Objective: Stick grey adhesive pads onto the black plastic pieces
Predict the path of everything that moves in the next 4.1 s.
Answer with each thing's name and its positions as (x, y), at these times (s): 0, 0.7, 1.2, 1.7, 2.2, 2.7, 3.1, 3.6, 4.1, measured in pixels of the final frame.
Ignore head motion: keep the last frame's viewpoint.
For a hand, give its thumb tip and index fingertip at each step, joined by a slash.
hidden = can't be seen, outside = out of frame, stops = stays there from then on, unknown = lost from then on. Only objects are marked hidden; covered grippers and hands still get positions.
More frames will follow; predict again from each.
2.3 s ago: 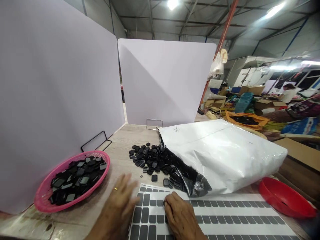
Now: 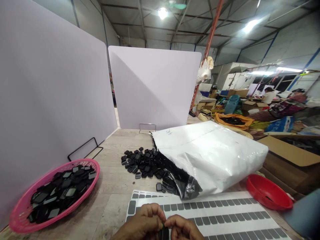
black square plastic piece: (163, 230) (166, 217) (171, 220) (170, 221) (169, 223) (169, 221) (169, 221) (167, 224) hidden
grey adhesive pad: hidden hidden (172, 218) (170, 220) (169, 221) (169, 219) (169, 220) (166, 223) hidden
left hand: (163, 225)/(163, 221) (170, 225)/(166, 212) (172, 233)/(168, 216) (172, 233)/(170, 216) (171, 237)/(169, 217) (171, 235)/(169, 216) (171, 235)/(169, 217) (168, 218)/(166, 221) (94, 176)/(93, 161)
right hand: outside/(164, 231) (172, 234)/(166, 223) (183, 222)/(177, 216) (181, 225)/(174, 226) (180, 226)/(172, 227) (182, 223)/(174, 222) (180, 226)/(173, 224) (175, 227)/(168, 229) (174, 226)/(168, 228)

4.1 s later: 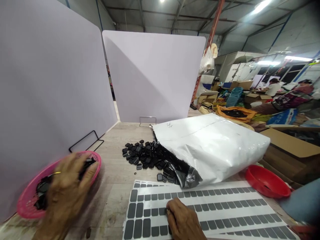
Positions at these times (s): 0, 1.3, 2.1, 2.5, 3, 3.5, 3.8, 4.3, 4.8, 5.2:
black square plastic piece: (159, 177) (159, 177) (163, 206) stops
grey adhesive pad: (162, 211) (161, 212) hidden hidden (167, 206) (166, 209) stops
left hand: (95, 167)/(93, 153) (148, 211)/(148, 195) (165, 197)/(164, 197) (167, 217)/(165, 203) (170, 219)/(166, 203) (167, 224)/(168, 205) (166, 221)/(168, 203) (165, 223)/(167, 204) (167, 222)/(166, 205) (169, 214)/(166, 203)
right hand: (174, 213)/(169, 214) (169, 210)/(171, 217) (169, 227)/(163, 204) (174, 236)/(163, 211) (178, 211)/(172, 204) (178, 213)/(171, 213) (177, 212)/(170, 212) (177, 211)/(170, 212) (176, 212)/(170, 214) (175, 211)/(168, 210)

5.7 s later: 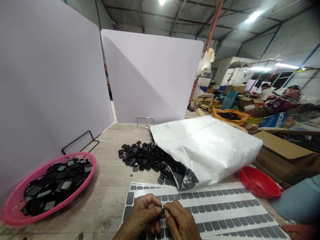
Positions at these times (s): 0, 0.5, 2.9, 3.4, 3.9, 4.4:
black square plastic piece: (162, 211) (124, 191) hidden hidden hidden hidden
black square plastic piece: hidden hidden (135, 168) (122, 176) (116, 182) (119, 182)
grey adhesive pad: hidden hidden (161, 211) (146, 202) (139, 198) (142, 199)
left hand: (164, 207)/(160, 207) (128, 185)/(125, 186) (135, 165)/(137, 170) (123, 172)/(122, 168) (117, 180)/(118, 175) (119, 180)/(117, 179)
right hand: (168, 212)/(162, 212) (169, 204)/(165, 208) (168, 212)/(170, 217) (156, 197)/(151, 183) (141, 186)/(142, 184) (144, 187)/(146, 186)

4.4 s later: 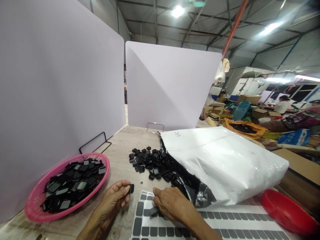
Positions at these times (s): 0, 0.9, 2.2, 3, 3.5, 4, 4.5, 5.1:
black square plastic piece: (131, 189) (128, 187) (131, 188) (156, 209) (161, 223) (162, 221) (164, 223) (164, 225)
grey adhesive pad: (153, 211) (154, 213) (163, 207) (177, 220) (173, 221) (168, 221) (164, 222) (164, 223)
left hand: (132, 187)/(129, 185) (131, 185)/(130, 184) (133, 189)/(132, 182) (158, 213)/(157, 201) (166, 235)/(165, 216) (170, 233)/(164, 216) (168, 238)/(166, 217) outside/(165, 219)
right hand: (156, 198)/(157, 196) (152, 199)/(152, 188) (165, 196)/(164, 193) (176, 219)/(170, 212) unknown

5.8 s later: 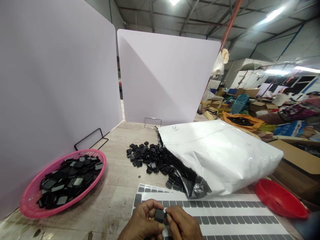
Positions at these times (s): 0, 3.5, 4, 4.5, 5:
black square plastic piece: (159, 215) hidden hidden (171, 214) (171, 219)
grey adhesive pad: (159, 214) hidden hidden (178, 214) (172, 217)

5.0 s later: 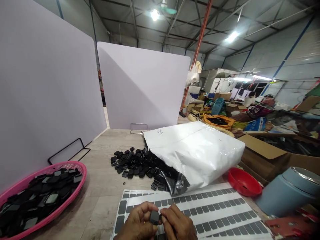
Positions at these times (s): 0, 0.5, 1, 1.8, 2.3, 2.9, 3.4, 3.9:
left hand: (160, 230)/(157, 211) (156, 236)/(156, 215) (152, 237)/(154, 216) (151, 218)/(152, 212) (156, 213)/(153, 212) (75, 185)/(72, 174) (124, 226)/(126, 209) (123, 226)/(126, 210)
right hand: (166, 218)/(159, 216) (163, 219)/(158, 222) (162, 221)/(156, 223) (159, 218)/(155, 222) (158, 216)/(153, 219) (156, 202)/(152, 207) (136, 204)/(132, 202) (135, 203)/(130, 203)

